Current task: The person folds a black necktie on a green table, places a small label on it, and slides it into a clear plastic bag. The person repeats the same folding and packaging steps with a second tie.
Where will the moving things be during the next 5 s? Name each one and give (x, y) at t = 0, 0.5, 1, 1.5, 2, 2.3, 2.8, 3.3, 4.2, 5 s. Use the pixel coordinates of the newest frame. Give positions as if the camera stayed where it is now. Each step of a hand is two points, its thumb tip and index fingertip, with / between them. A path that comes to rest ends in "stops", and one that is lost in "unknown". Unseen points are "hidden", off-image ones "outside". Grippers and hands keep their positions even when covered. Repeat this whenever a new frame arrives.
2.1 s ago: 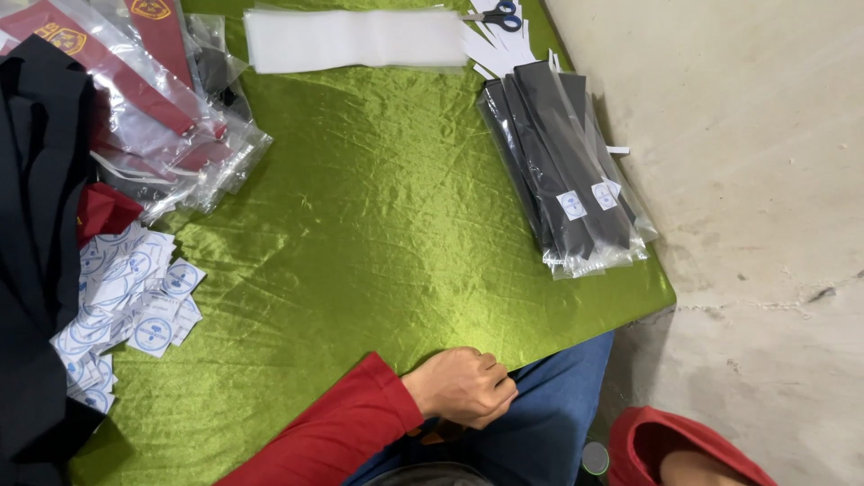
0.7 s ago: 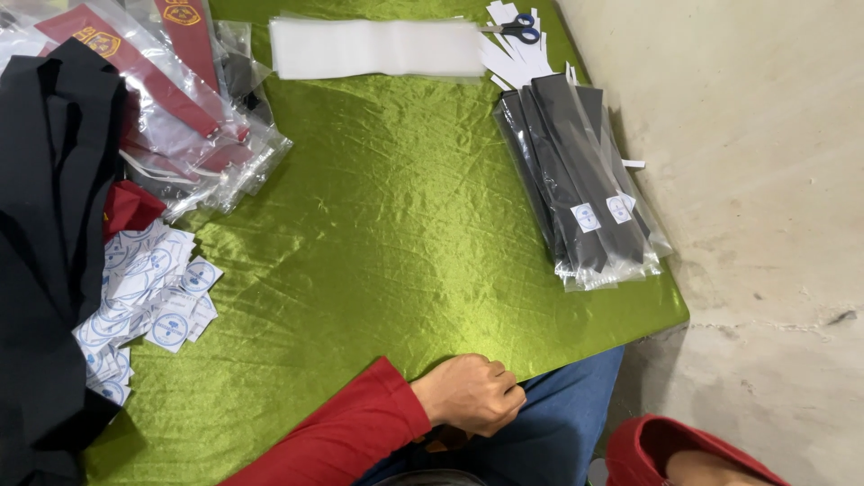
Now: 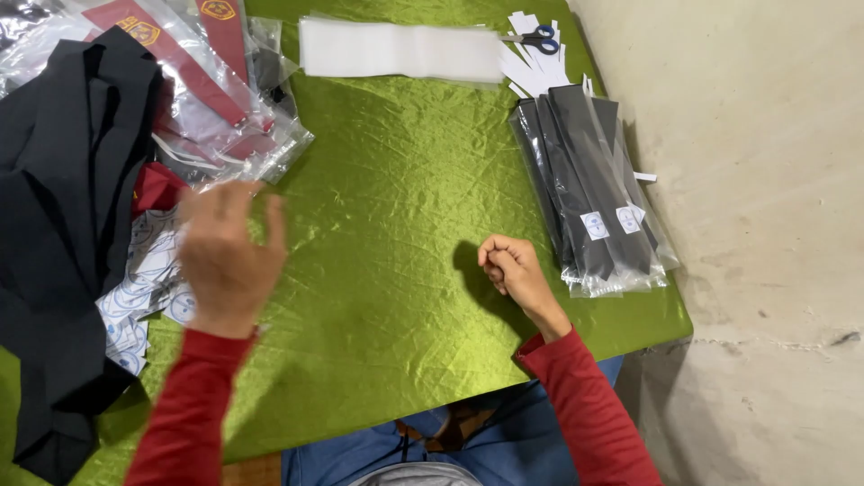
black necktie: (65, 344) (44, 239) (145, 199) (315, 243) (336, 232) (363, 192) (390, 167) (380, 198) (361, 247) (302, 232)
left hand: (275, 215)/(261, 206) (27, 249)/outside (205, 184)/(201, 176) (398, 192)/(407, 177) (426, 213)/(412, 177) (386, 189)/(378, 184) (406, 211)/(352, 146) (390, 199)/(385, 193) (299, 337)/(290, 293) unknown
right hand: (489, 252)/(480, 266) (466, 172)/(455, 176) (431, 204)/(427, 201) (436, 182)/(422, 208) (429, 196)/(407, 167) (433, 203)/(426, 167) (443, 179)/(442, 216) (419, 216)/(426, 193) (449, 146)/(439, 142) (462, 132)/(441, 140)

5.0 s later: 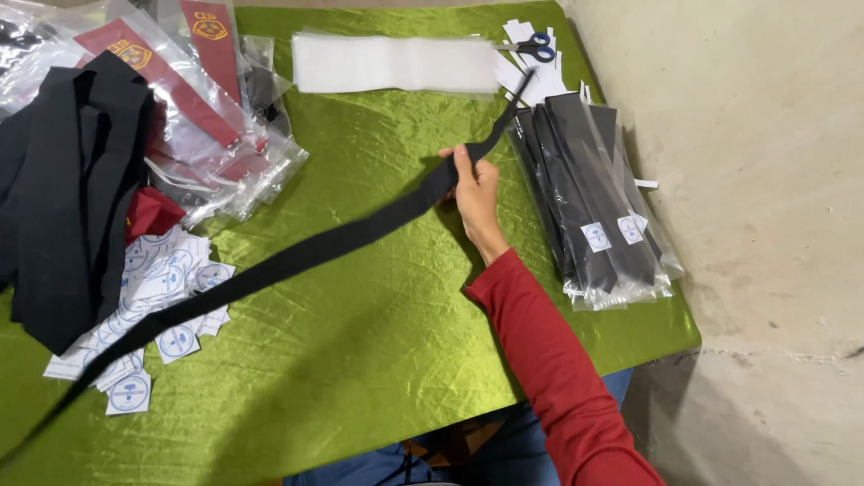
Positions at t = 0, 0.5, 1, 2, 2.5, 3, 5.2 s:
black necktie: (297, 259) (347, 251) (268, 230) (307, 255) (239, 300) (341, 299) (262, 347)
right hand: (459, 147)/(438, 155) (441, 165)/(438, 188) (385, 219)/(378, 191) (412, 192)/(412, 204) (427, 178)/(419, 179) (438, 174)/(433, 183) (478, 168)/(527, 135)

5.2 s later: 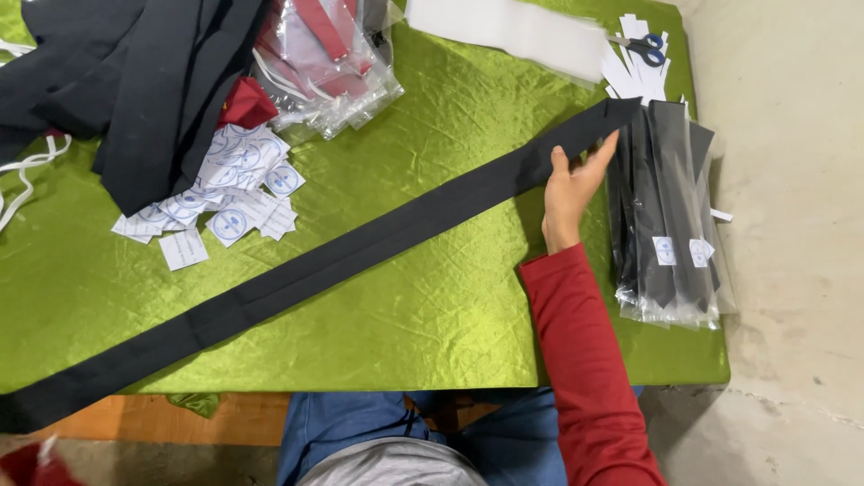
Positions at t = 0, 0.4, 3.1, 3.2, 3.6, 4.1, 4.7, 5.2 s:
black necktie: (324, 266) (323, 263) (375, 235) (366, 236) (349, 251) (367, 242) stops
left hand: outside/(51, 347) (430, 217)/(428, 158) (198, 350)/(149, 330) (168, 362)/(121, 343) unknown
right hand: (558, 154)/(619, 133) (459, 201)/(428, 206) (535, 127)/(571, 87) (539, 128)/(576, 89) (547, 114)/(580, 92) (555, 118)/(578, 97) (548, 124)/(573, 100) (547, 132)/(586, 97)

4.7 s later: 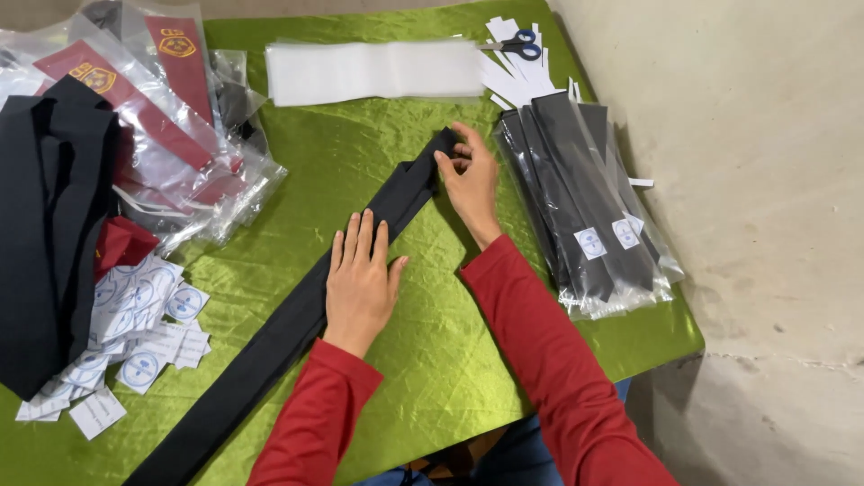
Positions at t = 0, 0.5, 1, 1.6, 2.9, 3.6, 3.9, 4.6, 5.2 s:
black necktie: (297, 320) (295, 324) (294, 324) (293, 327) (285, 336) (279, 340) (268, 352) stops
left hand: (404, 258)/(382, 226) (405, 257)/(388, 230) (400, 269)/(387, 234) (407, 263)/(388, 226) (406, 258)/(388, 221) (406, 257)/(389, 222) (380, 255)/(372, 232) (354, 265)/(363, 237) (370, 254)/(376, 239)
right hand: (440, 153)/(456, 122) (445, 157)/(468, 115) (356, 231)/(336, 213) (374, 220)/(354, 190) (424, 167)/(453, 116) (426, 200)/(437, 147) (424, 208)/(417, 179) (425, 214)/(407, 207) (419, 214)/(400, 210)

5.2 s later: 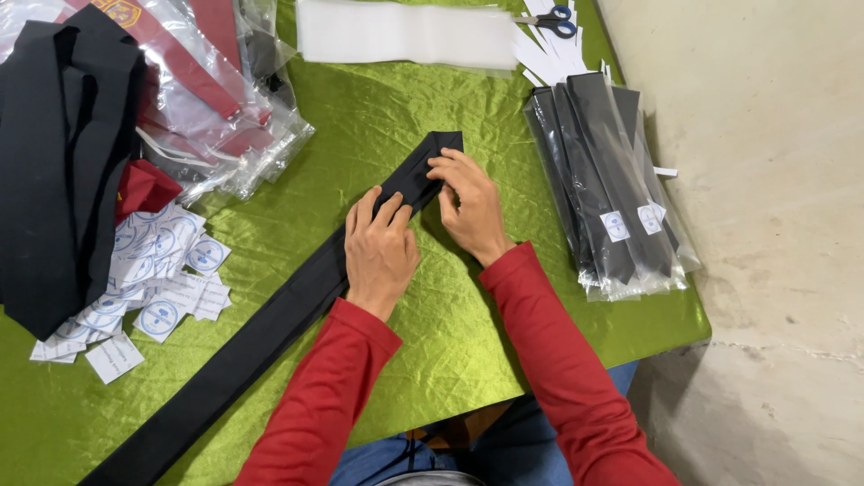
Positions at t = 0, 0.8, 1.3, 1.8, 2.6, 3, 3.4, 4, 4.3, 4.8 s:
black necktie: (286, 311) (277, 319) (280, 316) (266, 332) (325, 280) (362, 224) (374, 226) stops
left hand: (397, 220)/(405, 206) outside (100, 483)/outside outside (228, 395)/(168, 352) (318, 342)/(310, 304) (334, 340)/(328, 299) (333, 341)/(326, 298) (331, 339)/(326, 294) (334, 342)/(332, 296)
right hand: (449, 183)/(430, 178) (441, 188)/(424, 186) (441, 190)/(425, 185) (444, 184)/(429, 175) (293, 304)/(294, 290) (401, 186)/(405, 194) (410, 181)/(424, 195) (426, 184)/(458, 168) (428, 180)/(437, 168) (418, 192)/(421, 171)

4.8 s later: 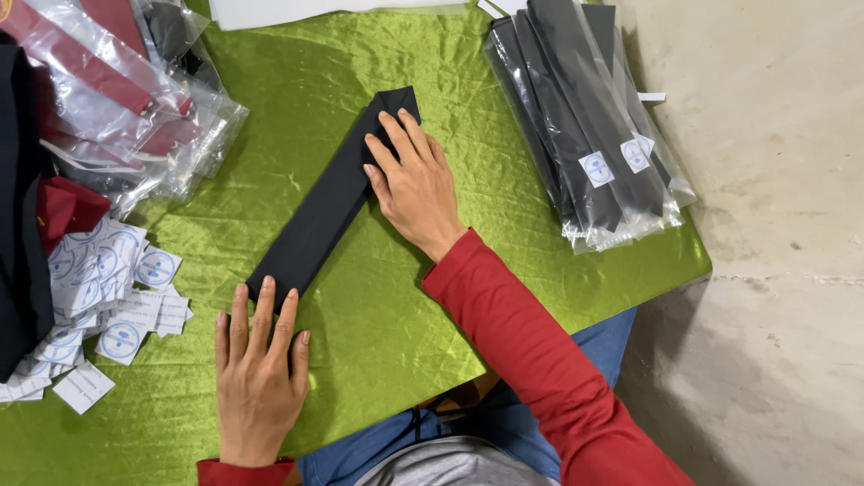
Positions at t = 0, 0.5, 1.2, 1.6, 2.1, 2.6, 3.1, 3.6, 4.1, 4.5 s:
black necktie: (328, 203) (329, 200) (350, 181) (260, 275) (274, 270) (254, 310) (247, 318) (236, 336) (161, 376) (169, 308)
left hand: (305, 337)/(294, 291) (303, 335)/(291, 296) (250, 384)/(220, 321) unknown
right hand: (370, 163)/(370, 139) (374, 153)/(381, 139) (276, 247)/(256, 235) (196, 467)/(185, 452) (347, 198)/(318, 185) (353, 205)/(330, 192) (346, 206)/(323, 181) (284, 306)/(268, 279) (183, 463)/(131, 358) (181, 255)/(130, 191)

